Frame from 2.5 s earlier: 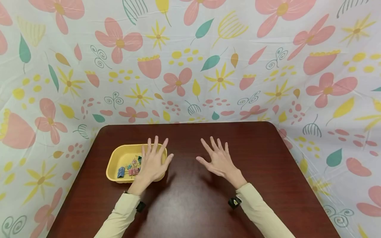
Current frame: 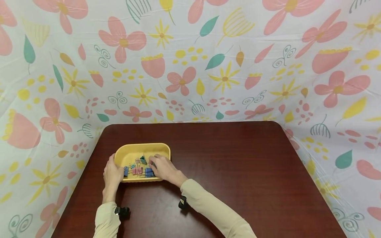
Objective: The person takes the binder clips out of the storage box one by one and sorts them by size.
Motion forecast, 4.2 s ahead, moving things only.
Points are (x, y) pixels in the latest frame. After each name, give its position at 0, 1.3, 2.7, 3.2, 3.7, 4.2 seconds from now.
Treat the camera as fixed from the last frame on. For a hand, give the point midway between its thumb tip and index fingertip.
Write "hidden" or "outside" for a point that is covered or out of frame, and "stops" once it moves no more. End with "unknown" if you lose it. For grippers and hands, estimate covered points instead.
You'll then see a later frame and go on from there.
large teal binder clip: hidden (151, 163) (188, 156) stops
right hand: (156, 166) (156, 153) (195, 148) (195, 144) (178, 141) (160, 150)

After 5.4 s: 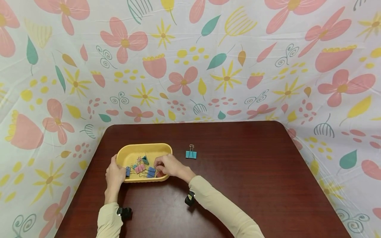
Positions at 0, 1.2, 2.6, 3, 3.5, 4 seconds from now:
large pink binder clip: (160, 173) (167, 160) (200, 150) (207, 151) (212, 151) (216, 154)
right hand: (162, 168) (171, 148) (206, 138) (213, 140) (218, 141) (222, 144)

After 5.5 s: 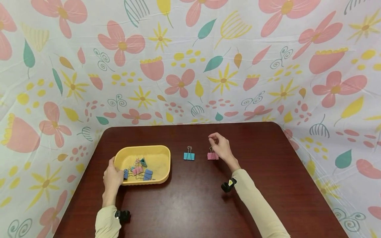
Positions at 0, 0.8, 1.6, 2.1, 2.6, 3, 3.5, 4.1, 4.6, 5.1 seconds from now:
large blue binder clip: (148, 175) (148, 175) (148, 175) (148, 175) (148, 175) (148, 175) (150, 173) (150, 175) (154, 168) (160, 162)
right hand: (215, 138) (203, 136) (183, 138) (170, 143) (159, 151) (150, 167) (151, 175) (150, 168) (156, 158) (163, 152)

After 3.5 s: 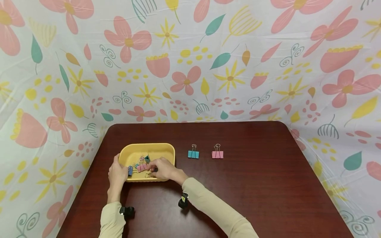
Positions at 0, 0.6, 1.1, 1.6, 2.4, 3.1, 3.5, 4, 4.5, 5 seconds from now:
large blue binder clip: (154, 171) (154, 172) (158, 165) (165, 160) (179, 153) (192, 149) (199, 146) (212, 146) (226, 146) (234, 150)
right hand: (155, 172) (155, 166) (160, 156) (168, 150) (182, 143) (196, 140) (204, 136) (218, 136) (232, 136) (242, 139)

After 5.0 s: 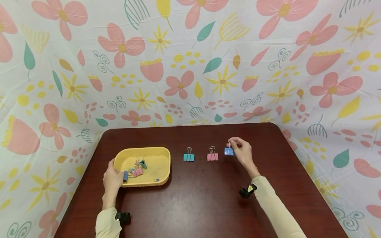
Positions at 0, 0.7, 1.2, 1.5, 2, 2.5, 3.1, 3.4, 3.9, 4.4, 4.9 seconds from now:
right hand: (235, 140) (237, 142) (236, 144) (236, 145) (237, 142) (233, 135) (215, 131) (206, 132) (187, 132) (171, 139) (156, 147)

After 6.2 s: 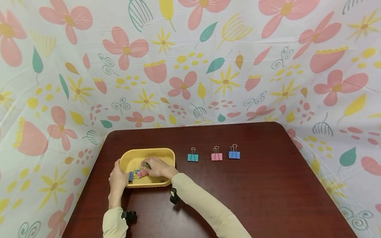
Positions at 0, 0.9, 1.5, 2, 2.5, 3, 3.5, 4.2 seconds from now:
medium teal binder clip: (148, 166) (149, 168) (156, 161) (166, 161) (177, 163) (188, 170) (190, 174) (190, 175)
right hand: (150, 166) (153, 164) (160, 154) (168, 154) (182, 156) (193, 163) (196, 167) (195, 164)

